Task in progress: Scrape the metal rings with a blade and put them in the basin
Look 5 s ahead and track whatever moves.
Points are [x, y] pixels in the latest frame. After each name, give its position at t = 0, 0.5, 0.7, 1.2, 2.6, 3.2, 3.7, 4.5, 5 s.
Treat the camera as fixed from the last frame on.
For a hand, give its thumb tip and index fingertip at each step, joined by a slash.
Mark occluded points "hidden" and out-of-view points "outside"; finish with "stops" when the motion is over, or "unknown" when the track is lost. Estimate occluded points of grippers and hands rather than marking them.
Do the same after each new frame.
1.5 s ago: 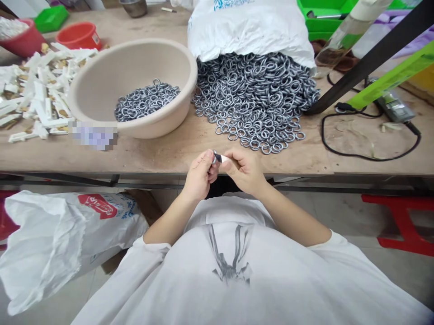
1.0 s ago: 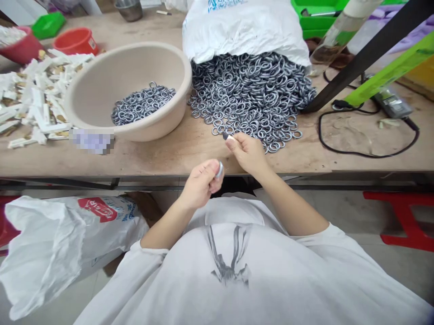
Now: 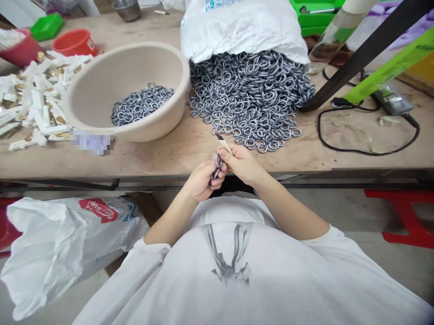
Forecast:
small blade with cream handle: [224, 144] [220, 155] [216, 163] [230, 140] [222, 154] [226, 154] [226, 155] [224, 152] [223, 153]
left hand: [222, 155]/[223, 169] [215, 152]/[212, 166] [211, 150]/[207, 166] [216, 157]/[212, 173] [218, 156]/[219, 168] [216, 155]/[216, 175] [222, 159]/[219, 170] [215, 153]/[211, 169] [217, 153]/[212, 169]
right hand: [217, 150]/[218, 160] [215, 160]/[215, 158] [214, 166]/[220, 168] [226, 141]/[229, 148] [212, 160]/[212, 157] [217, 159]/[213, 154] [216, 162]/[217, 161] [224, 151]/[219, 160] [225, 152]/[222, 162]

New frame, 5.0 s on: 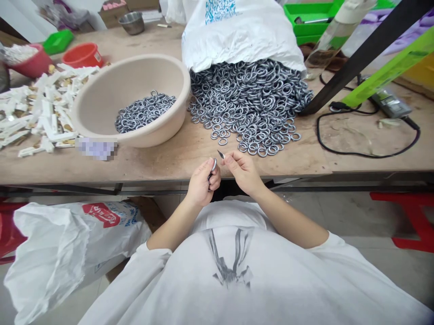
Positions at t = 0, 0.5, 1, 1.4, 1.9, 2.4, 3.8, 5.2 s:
handful of metal rings: [212, 169] [215, 168] [214, 168] [212, 168] [213, 169] [213, 169] [217, 179] [218, 172]
left hand: [217, 157]/[213, 173] [219, 158]/[215, 173] [217, 158]/[214, 173] [215, 159]/[212, 173] [216, 159]/[213, 173] [217, 159]/[214, 173] [224, 164]/[221, 173] [221, 161]/[218, 174]
right hand: [225, 157]/[223, 166] [225, 159]/[223, 169] [222, 160]/[219, 170] [220, 163]/[218, 171] [221, 163]/[219, 170] [220, 162]/[219, 170] [216, 168]/[216, 167] [225, 160]/[222, 165]

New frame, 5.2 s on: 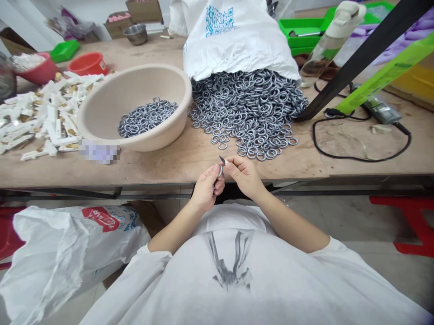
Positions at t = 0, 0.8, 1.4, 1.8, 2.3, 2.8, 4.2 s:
small blade with cream handle: [224, 162] [223, 164] [224, 163] [224, 163] [226, 162] [228, 167] [235, 152]
handful of metal rings: [218, 175] [219, 175] [222, 178] [222, 178] [224, 179] [223, 184] [222, 184]
left hand: [222, 165]/[219, 177] [223, 166]/[219, 178] [226, 169]/[221, 181] [228, 169]/[222, 179] [230, 169]/[223, 182] [230, 170]/[226, 181] [225, 170]/[221, 187]
right hand: [225, 164]/[223, 169] [222, 167]/[223, 168] [224, 165]/[224, 170] [224, 166]/[224, 169] [226, 165]/[226, 169] [220, 171]/[222, 170] [229, 157]/[236, 167]

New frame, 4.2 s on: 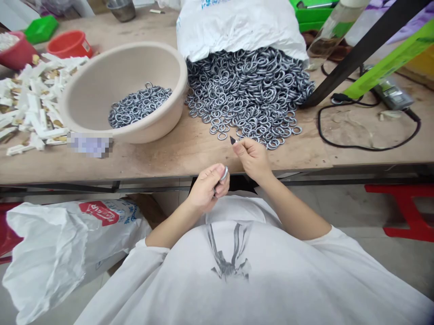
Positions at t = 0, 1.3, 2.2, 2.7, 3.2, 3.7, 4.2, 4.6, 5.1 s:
small blade with cream handle: [235, 143] [230, 145] [220, 166] [227, 154] [246, 143] [251, 142] [248, 144] [248, 142] [242, 141]
handful of metal rings: [222, 177] [217, 164] [214, 169] [216, 167] [200, 154] hidden hidden hidden hidden
left hand: [226, 162]/[220, 179] [218, 153]/[219, 162] [218, 153]/[214, 166] [222, 159]/[218, 172] [198, 141]/[197, 158] [130, 83]/[129, 93] [224, 131]/[217, 114] [224, 132]/[220, 117] [221, 127]/[224, 124]
right hand: [230, 148]/[236, 158] [221, 150]/[222, 157] [217, 168]/[225, 174] [222, 156]/[223, 156] [235, 144]/[241, 154] [241, 143]/[242, 150] [240, 145]/[240, 151] [240, 144]/[240, 150] [236, 144]/[238, 151]

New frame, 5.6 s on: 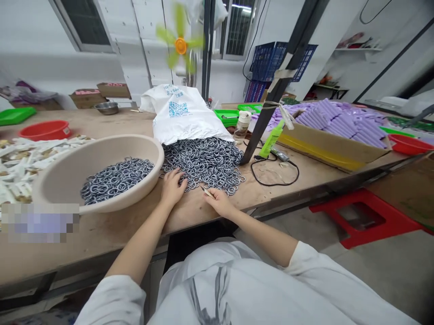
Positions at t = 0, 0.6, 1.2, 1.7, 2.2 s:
left hand: [186, 179]/[184, 173] [186, 181]/[170, 173] [185, 177]/[169, 169] [183, 176]/[176, 170] [181, 177]/[182, 174]

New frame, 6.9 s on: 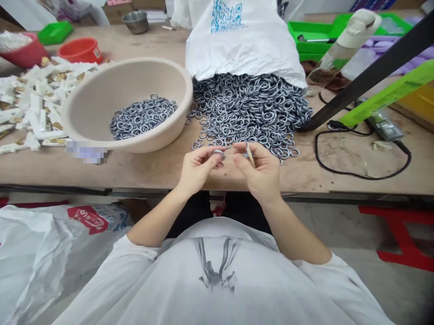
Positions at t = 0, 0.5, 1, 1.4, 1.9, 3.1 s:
small blade with cream handle: [250, 154] [232, 165] [225, 168] [221, 169] [218, 173] [222, 161]
single metal ring: [218, 154] [219, 171] [218, 169] [215, 167] [212, 168] [214, 163]
left hand: [223, 155]/[224, 149] [217, 171]/[219, 169] [221, 167]/[220, 176] [217, 162]/[212, 175] stops
right hand: [233, 153]/[234, 146] [222, 167]/[221, 166] [216, 171]/[213, 163] [219, 170]/[223, 173] [213, 176]/[217, 182] [210, 163]/[214, 168]

